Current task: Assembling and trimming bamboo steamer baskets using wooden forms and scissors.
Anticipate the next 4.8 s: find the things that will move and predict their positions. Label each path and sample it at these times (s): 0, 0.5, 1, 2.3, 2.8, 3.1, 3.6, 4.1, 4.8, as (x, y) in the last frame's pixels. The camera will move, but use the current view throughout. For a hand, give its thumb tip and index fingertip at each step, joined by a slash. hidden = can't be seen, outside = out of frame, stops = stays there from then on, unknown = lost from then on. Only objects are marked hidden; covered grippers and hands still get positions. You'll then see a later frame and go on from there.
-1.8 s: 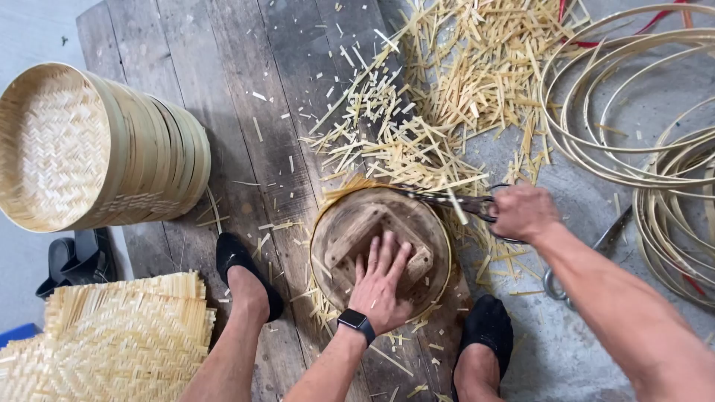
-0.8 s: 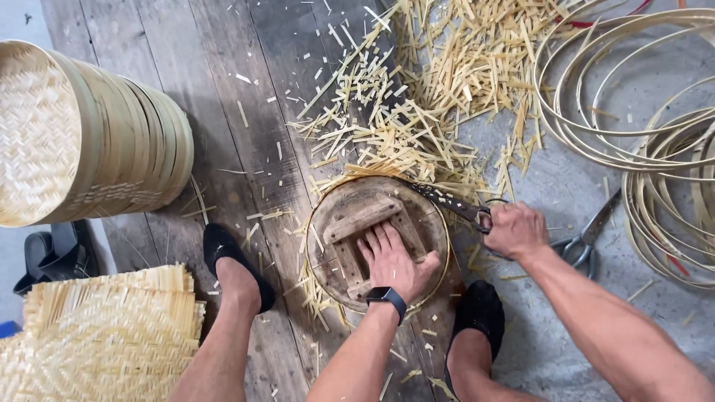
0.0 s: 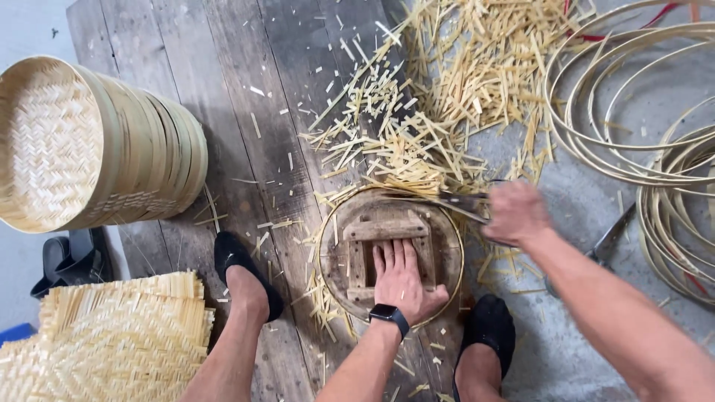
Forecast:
black scissors: (469, 204) (473, 200) (479, 201) (530, 159) (519, 178) stops
round wooden form: (390, 257) (396, 251) (398, 255) (403, 261) (423, 256) (421, 254) (400, 253) (392, 256) (388, 243)
round woven bamboo basket: (390, 258) (394, 254) (395, 257) (396, 265) (401, 266) (399, 263) (394, 257) (398, 254) (396, 235)
left hand: (441, 289)/(401, 237) (432, 307)/(412, 243) (414, 323)/(419, 257) (406, 309)/(410, 296) (440, 205)/(428, 201) (441, 203)/(429, 199) (356, 204)/(348, 201) (330, 268)/(331, 270) (375, 295)/(365, 295)
right hand: (483, 212)/(506, 208) (503, 209)/(512, 198) (497, 219)/(509, 195) (533, 183)/(576, 171) (464, 252)/(470, 251) (463, 249)/(468, 253) (461, 264)/(468, 264) (456, 279)/(461, 266) (459, 263)/(464, 259)

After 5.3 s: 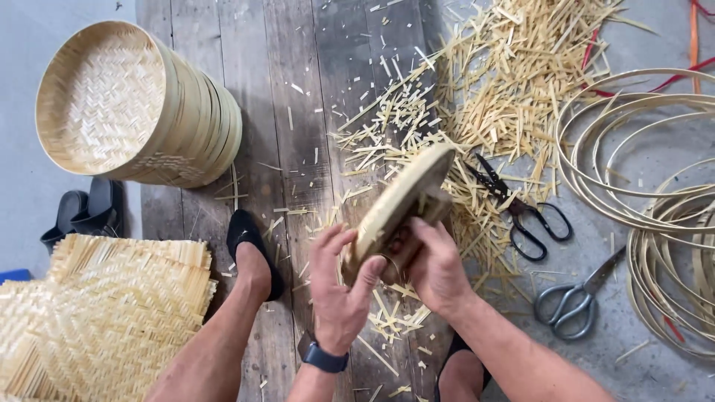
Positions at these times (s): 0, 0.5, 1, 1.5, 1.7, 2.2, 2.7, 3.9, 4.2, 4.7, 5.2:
black scissors: (515, 205) (515, 205) (515, 205) (515, 205) (515, 205) (515, 205) (507, 208) (522, 213) (526, 222) stops
round wooden form: (407, 221) (439, 264) (411, 265) (383, 266) (372, 267) stops
round woven bamboo basket: (393, 207) (303, 205) (376, 245) (388, 232) (416, 193) (404, 219) (396, 225) (388, 190) (395, 195) (54, 102) (78, 118)
left hand: (368, 255)/(351, 230) (214, 197)/(233, 197) (306, 198)/(316, 200) (322, 175)/(321, 177) (308, 169)/(311, 172) (344, 218)/(335, 189) (323, 224)/(315, 201) (331, 177)/(306, 146) (383, 286)/(399, 259) (98, 158)/(110, 141) (135, 187)/(113, 156)
right hand: (415, 221)/(401, 208) (498, 261)/(461, 246) (464, 280)/(450, 288) (453, 284)/(451, 293) (453, 282)/(447, 290) (517, 239)/(488, 246) (522, 238)/(533, 213) (511, 240)/(539, 228) (463, 298)/(466, 287) (469, 316)/(469, 312) (471, 319)/(476, 319)

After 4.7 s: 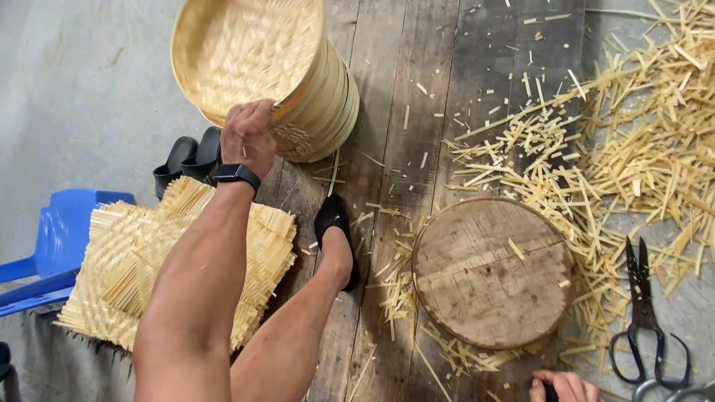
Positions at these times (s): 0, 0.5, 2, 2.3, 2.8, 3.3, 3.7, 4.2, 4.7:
round woven bamboo basket: (248, 54) (251, 72) (267, 67) stops
square woven bamboo mat: (195, 274) (195, 274) (208, 258) (160, 285) (541, 208) (500, 255) (501, 251) (508, 246) (499, 262)
left hand: (261, 113)/(276, 100) (271, 146)/(265, 113) (205, 319)/(195, 331) (76, 326)/(90, 307) (390, 251)/(392, 228) (424, 243)/(412, 238) (423, 242)/(408, 239) (438, 250)/(427, 248) (435, 250)/(420, 239)
right hand: (542, 384)/(542, 380) (540, 387)/(545, 389) (560, 352)/(568, 354) (549, 367)/(553, 360) (689, 298)/(619, 276) (577, 287)/(581, 277) (493, 296)/(503, 255) (500, 293)/(509, 253) (623, 288)/(646, 261)

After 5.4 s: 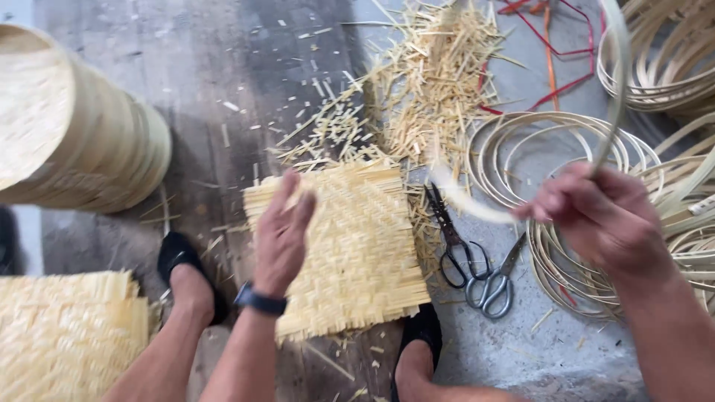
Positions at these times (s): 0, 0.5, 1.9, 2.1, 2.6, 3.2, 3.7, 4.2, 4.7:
square woven bamboo mat: (341, 248) (341, 248) (341, 248) (341, 248) (341, 248) (341, 248) (341, 248) (341, 248) (325, 243)
thin bamboo hoop: (531, 106) (429, 218) (293, 261) (325, 271) (332, 274) (338, 236) (340, 231) (342, 239) (334, 250)
left hand: (309, 198)/(290, 171) (277, 223)/(295, 211) (175, 303)/(216, 315) (186, 289)/(211, 305) (216, 248)/(229, 272) (271, 252)/(261, 233) (278, 258)/(270, 254) (281, 262)/(273, 256) (278, 267)/(259, 256)
right hand: (582, 185)/(561, 186) (556, 220)/(562, 259) (407, 230)/(387, 232) (440, 233)/(411, 227) (419, 235)/(405, 212) (399, 226)/(404, 213) (400, 221)/(404, 215) (402, 225)/(410, 220) (368, 246)/(385, 213)

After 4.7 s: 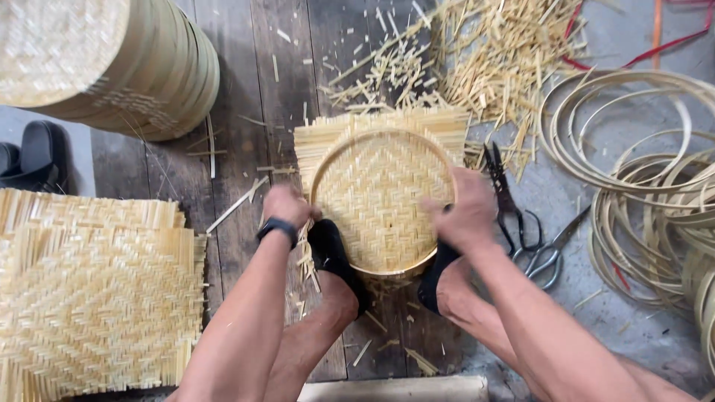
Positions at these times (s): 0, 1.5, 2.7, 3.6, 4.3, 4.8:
black scissors: (506, 203) (506, 203) (506, 203) (506, 203) (494, 217) (459, 188)
round wooden form: hidden hidden hidden (411, 177) (395, 200) (386, 204)
square woven bamboo mat: (382, 192) (379, 179) (362, 174) (408, 207) (390, 208) (383, 209)
thin bamboo hoop: (383, 201) (381, 182) (362, 178) (408, 209) (392, 205) (383, 208)
left hand: (319, 212)/(299, 197) (375, 107)/(360, 125) (274, 141)/(277, 157) (281, 172)/(316, 150) (426, 174)/(364, 161) (428, 208)/(393, 163)
right hand: (425, 202)/(449, 167) (432, 119)/(429, 153) (497, 139)/(506, 135) (528, 166)/(492, 172) (489, 242)/(509, 230) (464, 202)/(490, 189)

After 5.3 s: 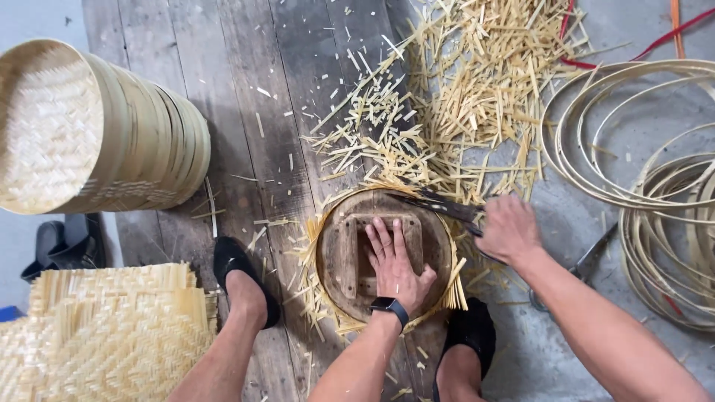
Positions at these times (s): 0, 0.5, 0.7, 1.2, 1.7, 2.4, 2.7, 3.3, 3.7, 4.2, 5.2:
black scissors: (464, 214) (452, 213) (476, 215) (473, 213) (460, 210) (467, 211) (463, 211) (463, 218) (444, 214) (442, 217) (439, 209)
round wooden form: (384, 255) (388, 261) (383, 256) (382, 254) (380, 258) (382, 261) (377, 263) (370, 267) (375, 267) (380, 270) (380, 263)
square woven bamboo mat: (384, 258) (387, 265) (380, 261) (379, 257) (378, 260) (380, 262) (375, 264) (370, 268) (374, 268) (378, 270) (379, 263)
thin bamboo hoop: (384, 257) (388, 263) (382, 258) (381, 256) (380, 259) (382, 261) (377, 263) (370, 267) (375, 267) (379, 270) (379, 263)
left hand: (428, 267)/(391, 216) (420, 289)/(411, 228) (405, 298)/(408, 236) (429, 269)/(385, 232) (419, 288)/(390, 236) (401, 319)/(402, 258) (388, 323)/(395, 266) (409, 286)/(373, 235) (410, 298)/(383, 241) (394, 315)/(398, 255) (421, 283)/(382, 240)
right hand: (474, 222)/(493, 212) (469, 223)/(483, 203) (505, 219)/(514, 223) (501, 215)/(509, 223) (490, 213)/(497, 214) (476, 217)/(500, 210) (481, 211)/(497, 216) (487, 219)/(498, 226) (461, 218)/(468, 208) (456, 222)/(471, 213) (456, 215)/(468, 202)

